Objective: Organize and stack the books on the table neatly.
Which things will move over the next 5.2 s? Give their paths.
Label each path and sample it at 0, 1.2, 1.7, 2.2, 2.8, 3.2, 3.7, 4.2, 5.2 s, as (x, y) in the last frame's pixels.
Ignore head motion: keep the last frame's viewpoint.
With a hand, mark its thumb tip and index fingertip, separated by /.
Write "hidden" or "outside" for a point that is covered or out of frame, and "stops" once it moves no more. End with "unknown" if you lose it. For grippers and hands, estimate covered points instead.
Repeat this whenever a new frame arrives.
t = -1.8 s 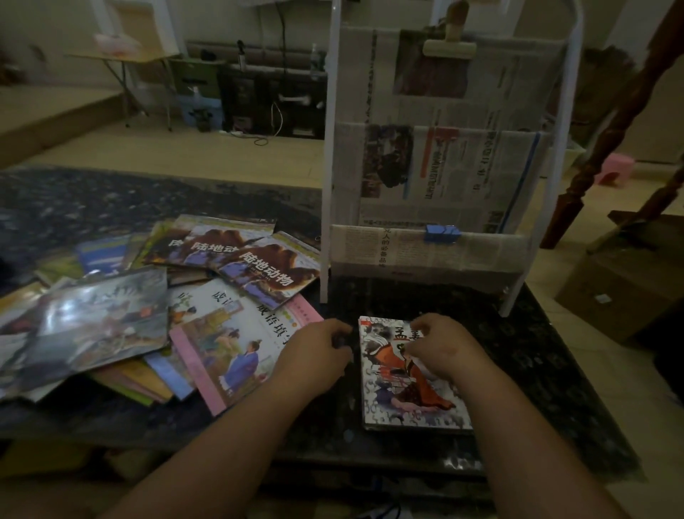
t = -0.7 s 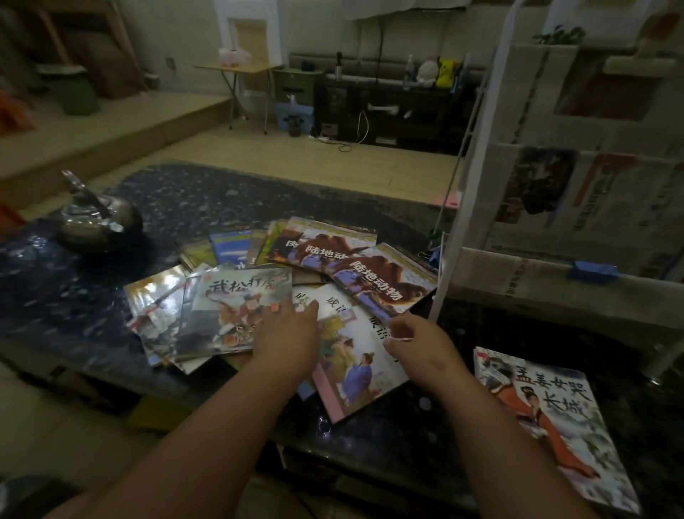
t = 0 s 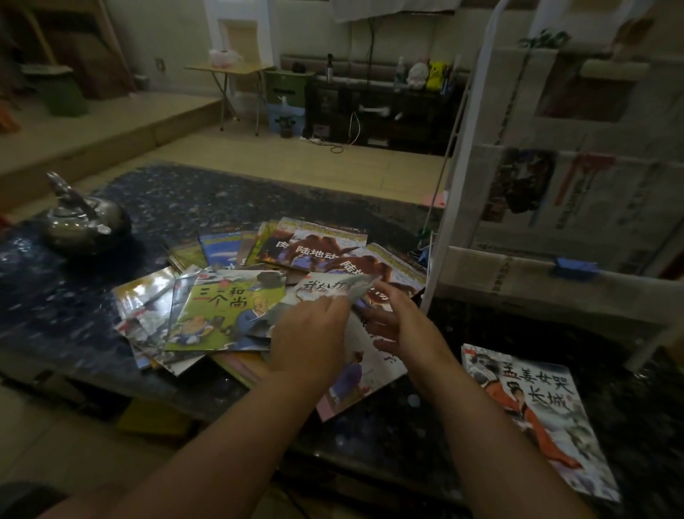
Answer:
gray picture book with tiger cover: (315, 303) (468, 361) (545, 413) (550, 420) (551, 421) (552, 421) (540, 424) stops
green picture book with three monks: (227, 309) (227, 309) (227, 309) (227, 309) (227, 309) (227, 309) (227, 309) (227, 309) (295, 317)
left hand: (326, 343)/(334, 324) (401, 345)/(408, 329) (469, 382)/(474, 372) (476, 389)/(481, 381) (476, 391)/(476, 359) (476, 398)/(477, 364) (454, 366)/(450, 342) (363, 329)/(357, 305) (338, 322)/(336, 320)
right hand: (389, 287)/(365, 287) (516, 361)/(500, 344) (569, 401)/(570, 398) (566, 409)/(566, 413) (563, 414)/(558, 397) (560, 409)/(557, 393) (501, 377)/(507, 350) (406, 333)/(407, 315) (362, 288)/(339, 291)

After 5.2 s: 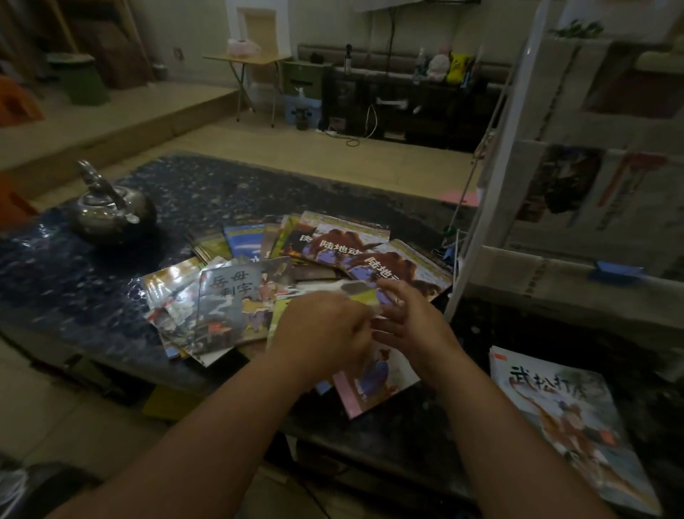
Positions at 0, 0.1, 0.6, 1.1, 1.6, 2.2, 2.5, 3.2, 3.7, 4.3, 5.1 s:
green picture book with three monks: (326, 312) (339, 310) (389, 317) (455, 343) (536, 392) (580, 424) (578, 426) stops
dark blue-gray picture book (岳母刺字): (246, 303) (246, 303) (246, 303) (246, 303) (246, 303) (246, 303) (246, 303) (246, 303) (246, 303) (246, 303) (290, 301)
left hand: (372, 319)/(367, 317) (382, 337)/(382, 334) (344, 313)/(342, 291) (397, 332)/(406, 319) (469, 370)/(474, 356) (506, 395)/(507, 375) (509, 385)/(507, 362) (507, 387)/(502, 364) (463, 357)/(457, 329) (350, 321)/(358, 291) (335, 296)/(332, 295)
right hand: (394, 286)/(370, 288) (398, 290)/(372, 299) (433, 329)/(419, 303) (502, 341)/(493, 337) (569, 394)/(572, 407) (603, 417)/(621, 433) (604, 443)/(586, 401) (596, 443)/(581, 397) (511, 360)/(509, 338) (405, 327)/(404, 309) (377, 301)/(375, 298)

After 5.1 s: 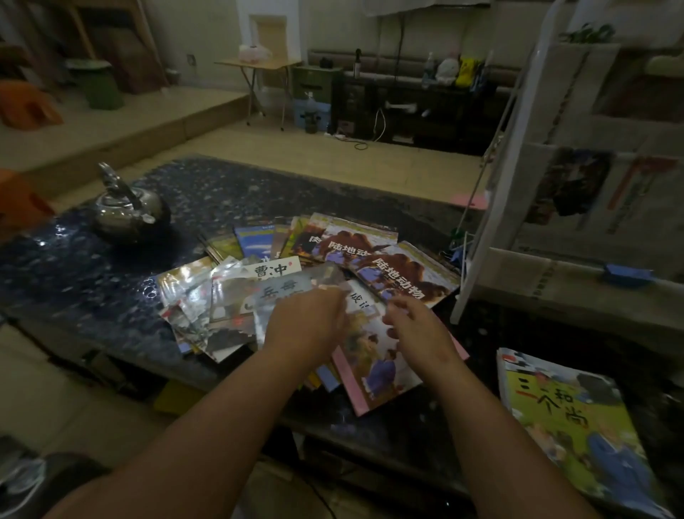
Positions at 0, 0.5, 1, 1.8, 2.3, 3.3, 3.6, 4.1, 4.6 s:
dark blue-gray picture book (岳母刺字): (299, 300) (380, 312) (456, 335) (593, 415) (608, 431) (616, 437) (595, 432) stops
left hand: (344, 295)/(341, 295) (386, 338)/(386, 331) (392, 329)/(396, 319) (508, 389)/(512, 375) (514, 400)/(516, 386) (515, 403)/(516, 376) (462, 356)/(462, 338) (372, 322)/(371, 302) (304, 315)/(304, 306)
right hand: (385, 301)/(383, 298) (418, 334)/(404, 310) (495, 332)/(486, 326) (616, 437)/(615, 425) (623, 443)/(628, 443) (580, 409)/(585, 397) (511, 367)/(513, 350) (419, 333)/(424, 319) (388, 327)/(393, 315)

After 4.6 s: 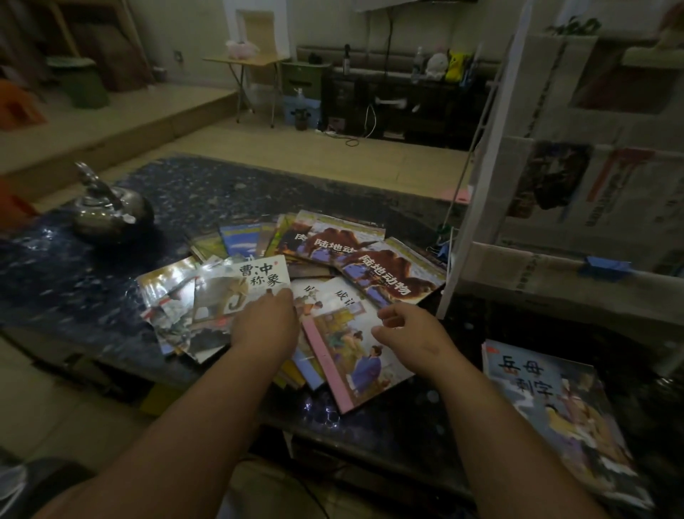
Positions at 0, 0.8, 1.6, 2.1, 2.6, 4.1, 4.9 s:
white picture book with elephant cover: (242, 292) (361, 304) (435, 320) (526, 363) (600, 419) (586, 431) (586, 431)
left hand: (288, 313)/(288, 304) (387, 330)/(392, 319) (374, 308)/(379, 303) (446, 352)/(449, 336) (502, 385)/(509, 373) (430, 346)/(427, 320) (285, 317)/(286, 289)
right hand: (372, 324)/(377, 312) (405, 295)/(381, 302) (474, 332)/(465, 311) (555, 360)/(546, 346) (606, 407)/(601, 410) (482, 331)/(482, 318) (386, 302)/(386, 299)

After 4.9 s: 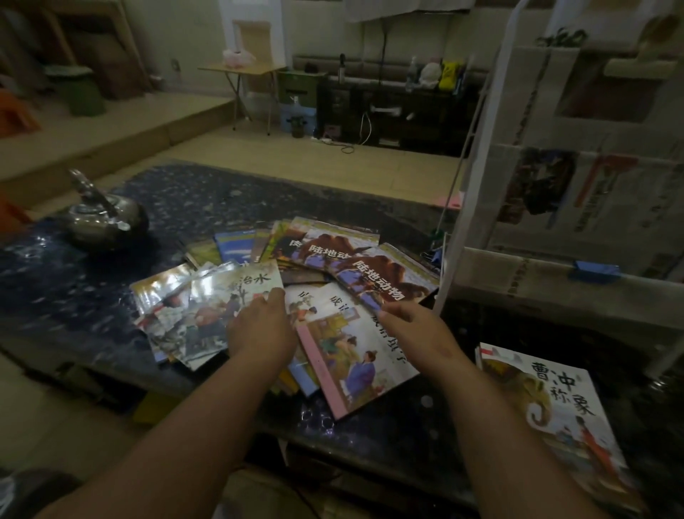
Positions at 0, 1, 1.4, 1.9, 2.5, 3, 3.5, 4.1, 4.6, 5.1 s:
picture book with flood scene (大禹治水): (235, 305) (385, 327) (426, 331) (525, 381) (572, 420) (571, 426) (559, 423) stops
picture book with Pigsy and watermelon: hidden (210, 313) (210, 313) (210, 313) (210, 313) (210, 313) (210, 313) (210, 313) (204, 311) (259, 298)
left hand: (279, 322)/(280, 295) (363, 314)/(373, 295) (362, 322)/(368, 308) (447, 360)/(457, 356) (484, 396)/(491, 379) (490, 398)/(502, 386) (466, 378)/(465, 352) (368, 322)/(365, 303) (283, 310)/(275, 283) (300, 290)/(298, 290)
right hand: (379, 307)/(379, 304) (434, 334)/(410, 309) (492, 341)/(463, 317) (559, 369)/(548, 363) (580, 408)/(593, 406) (567, 418)/(574, 411) (535, 376)/(531, 362) (426, 331)/(424, 322) (371, 325)/(372, 313) (371, 319)/(373, 308)

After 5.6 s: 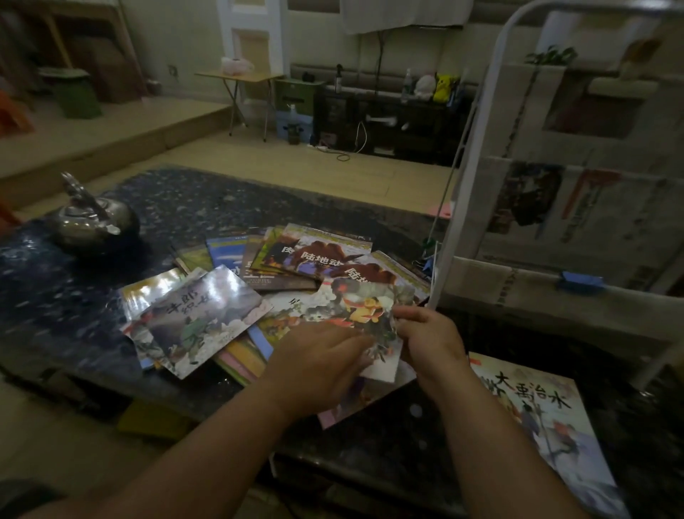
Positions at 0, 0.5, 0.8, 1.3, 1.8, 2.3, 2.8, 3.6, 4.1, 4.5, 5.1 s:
picture book with Pigsy and watermelon: (358, 323) (410, 341) (466, 366) (534, 409) (544, 431) (546, 432) (538, 426) stops
purple picture book (牛郎织女): (201, 319) (201, 319) (201, 319) (201, 319) (201, 319) (201, 319) (201, 319) (201, 319) (249, 309) (348, 329) (398, 347)
left hand: (364, 354)/(367, 340) (354, 325)/(363, 320) (410, 353)/(409, 342) (471, 388)/(471, 374) (484, 413)/(483, 390) (485, 416)/(486, 392) (441, 379)/(438, 354) (274, 317)/(270, 285) (282, 297)/(283, 286) (348, 349)/(365, 327) (338, 321)/(348, 311)
right hand: (396, 322)/(389, 310) (459, 331)/(450, 318) (520, 354)/(508, 345) (549, 400)/(561, 417) (537, 412)/(557, 428) (543, 413)/(565, 417) (495, 362)/(485, 358) (373, 327)/(370, 314) (372, 323)/(369, 314) (394, 307)/(382, 303) (451, 342)/(431, 327)

